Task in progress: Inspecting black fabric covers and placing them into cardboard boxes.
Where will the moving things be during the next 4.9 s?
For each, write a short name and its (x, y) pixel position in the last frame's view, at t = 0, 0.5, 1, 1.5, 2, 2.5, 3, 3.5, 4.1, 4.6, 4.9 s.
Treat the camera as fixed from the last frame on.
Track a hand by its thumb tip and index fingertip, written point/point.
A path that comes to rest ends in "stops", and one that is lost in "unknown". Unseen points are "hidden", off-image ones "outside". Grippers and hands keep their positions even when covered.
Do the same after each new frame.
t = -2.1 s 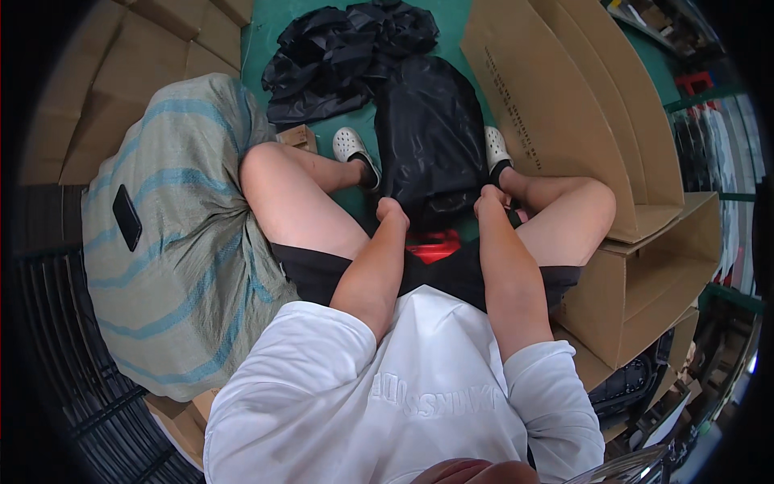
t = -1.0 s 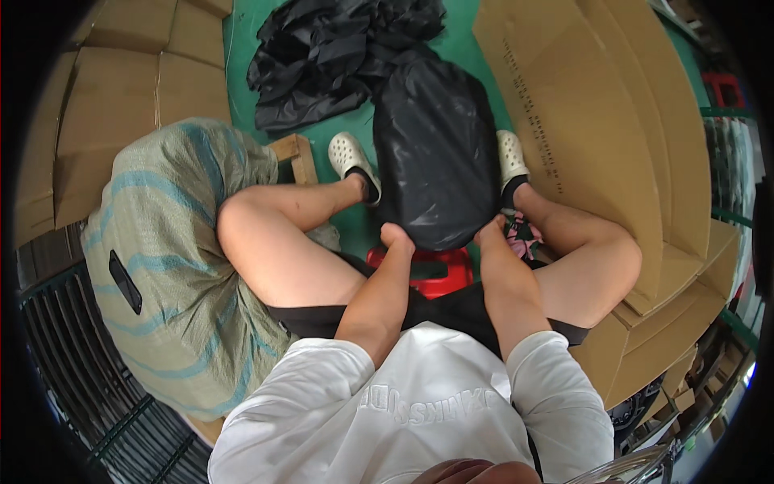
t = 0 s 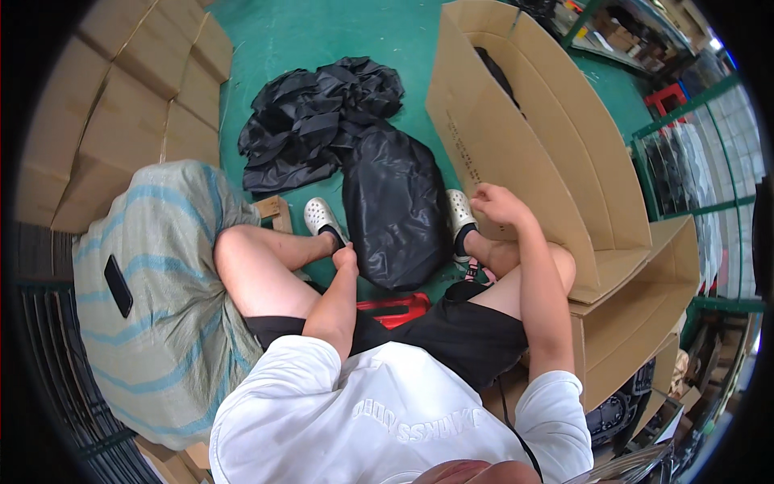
black fabric cover: hidden hidden hidden hidden hidden hidden hidden hidden (333, 149) (331, 124) (353, 103)
left hand: (348, 240)/(345, 250) (417, 246)/(409, 218) (405, 246)/(393, 223) (352, 235)/(357, 245) (352, 234)/(358, 243) (355, 249)/(354, 256) (356, 242)/(353, 247) (324, 197)/(307, 182) (332, 173)/(316, 165) (311, 107)/(317, 107) (317, 100)/(327, 92)
right hand: (472, 199)/(477, 196) (459, 206)/(463, 195) (462, 209)/(466, 199) (462, 210)/(466, 200) (463, 208)/(467, 197) (466, 211)/(468, 198) (467, 211)/(469, 200) (463, 214)/(466, 203) (438, 202)/(440, 189) (434, 199)/(436, 184) (416, 192)/(417, 170)

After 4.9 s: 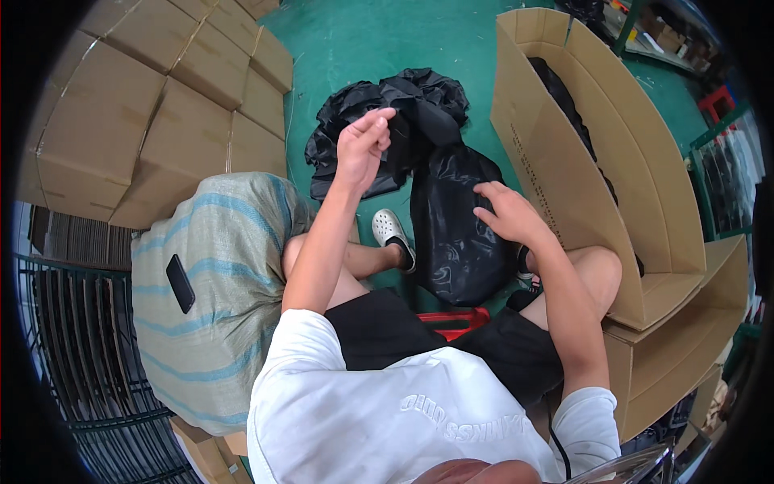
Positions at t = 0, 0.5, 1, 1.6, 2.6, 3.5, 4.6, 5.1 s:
black fabric cover: (417, 123) (407, 160) (327, 211) (459, 264) (459, 220) (439, 226) (477, 180) (449, 176)
left hand: (382, 120)/(391, 113) (361, 134)/(373, 135) (226, 146)/(222, 161) (441, 242)/(442, 208) (384, 176)/(403, 176) (384, 168)/(387, 163) (466, 230)/(476, 233) (375, 173)/(386, 158)
right hand: (481, 212)/(482, 190) (492, 185)/(499, 154) (494, 180)/(498, 161) (473, 232)/(451, 211) (523, 163)/(507, 173) (477, 238)/(476, 225) (550, 180)/(508, 169) (548, 171)/(540, 162)

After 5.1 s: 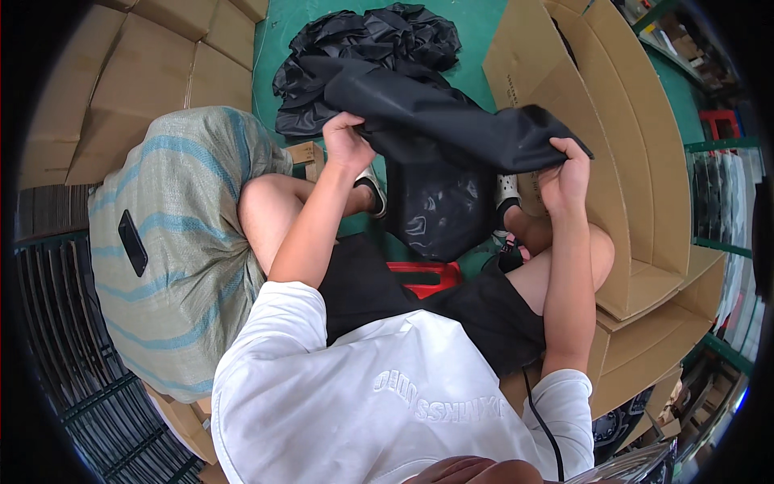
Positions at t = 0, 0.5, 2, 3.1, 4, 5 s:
black fabric cover: (441, 121) (375, 183) (419, 224) (413, 162) (440, 170) (428, 174)
left hand: (353, 108)/(368, 93) (341, 139)/(373, 112) (421, 218)/(441, 221) (344, 114)/(356, 115) (375, 120)/(373, 121) (320, 133)/(352, 105)
right hand: (555, 136)/(547, 124) (461, 237)/(457, 230) (432, 210)/(418, 163) (488, 183)/(477, 165) (508, 182)/(492, 150) (525, 159)/(500, 128)

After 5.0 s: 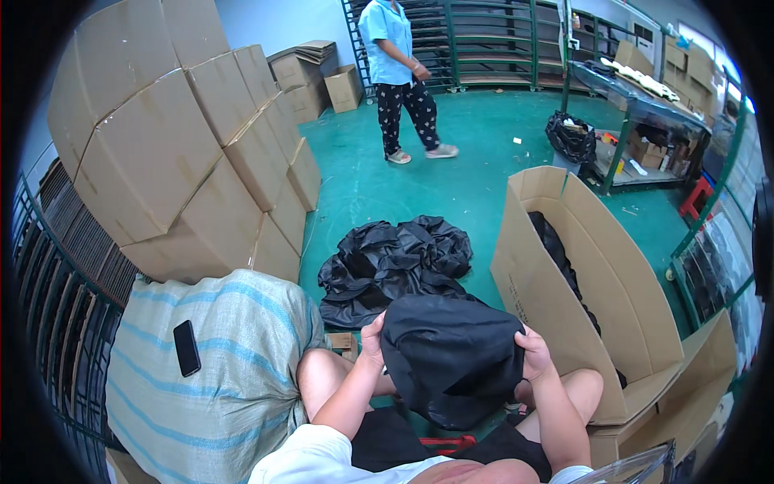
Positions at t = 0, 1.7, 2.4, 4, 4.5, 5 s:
black fabric cover: (452, 353) (448, 396) (461, 357) (460, 366) stops
left hand: (379, 322)/(400, 305) (397, 342)/(386, 351) (435, 290)/(437, 295) (426, 307)/(424, 306) (432, 311)/(430, 312) (421, 346)/(415, 353)
right hand: (518, 332)/(501, 316) (518, 383)/(517, 379) (501, 309)/(499, 315) (508, 345)/(505, 349) (505, 334)/(504, 343) (508, 348)/(511, 353)

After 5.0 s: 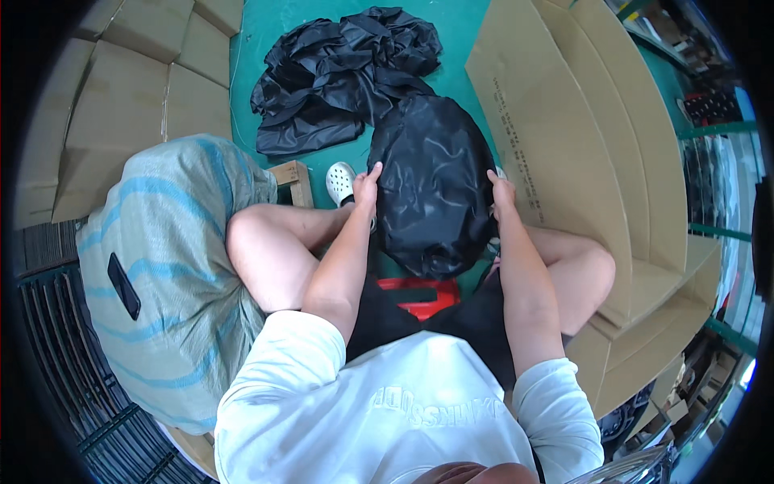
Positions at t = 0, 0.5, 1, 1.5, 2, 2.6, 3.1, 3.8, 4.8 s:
black fabric cover: (433, 184) (429, 183) (430, 177) (427, 179) (427, 187) (429, 202) stops
black fabric cover: hidden hidden hidden hidden hidden hidden hidden (402, 87) (374, 88)
left hand: (381, 164)/(374, 171) (400, 239)/(396, 243) (402, 253)/(404, 250) (390, 249)/(399, 240) (381, 246)/(396, 239) (411, 158)/(396, 142) (433, 141)/(420, 110) (391, 88)/(377, 91) (271, 73)/(291, 70)
right hand: (490, 167)/(493, 172) (478, 232)/(487, 229) (463, 250)/(465, 254) (472, 278)/(475, 275) (474, 238)/(459, 229) (476, 154)/(489, 140) unknown

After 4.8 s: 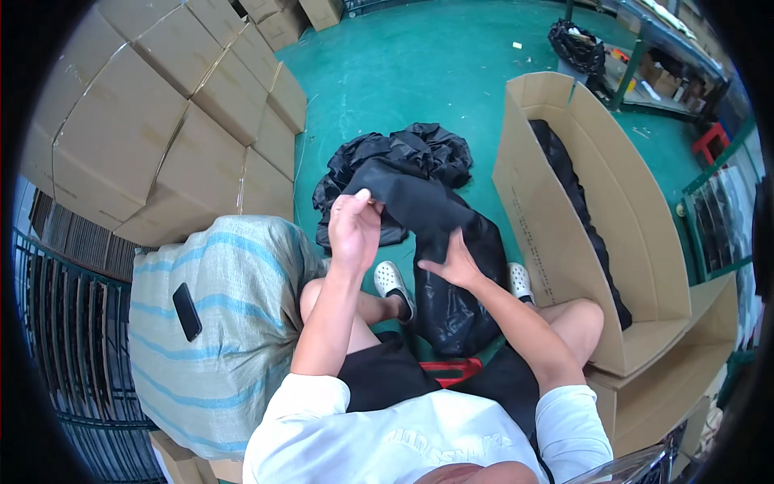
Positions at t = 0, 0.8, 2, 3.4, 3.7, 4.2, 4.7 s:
black fabric cover: (417, 206) (424, 221) (427, 274) (453, 240) (437, 232) (362, 222) (399, 231)
left hand: (361, 192)/(373, 193) (342, 194)/(362, 197) (339, 253)/(376, 266) (378, 161)/(397, 173) (346, 140)/(377, 149) (222, 147)/(276, 131) (212, 181)/(232, 173)
right hand: (427, 263)/(451, 215) (477, 215)/(471, 194) (500, 195)/(496, 213) (503, 200)/(492, 201) (491, 235)/(485, 219) (460, 235)/(462, 236) (501, 208)/(492, 217)

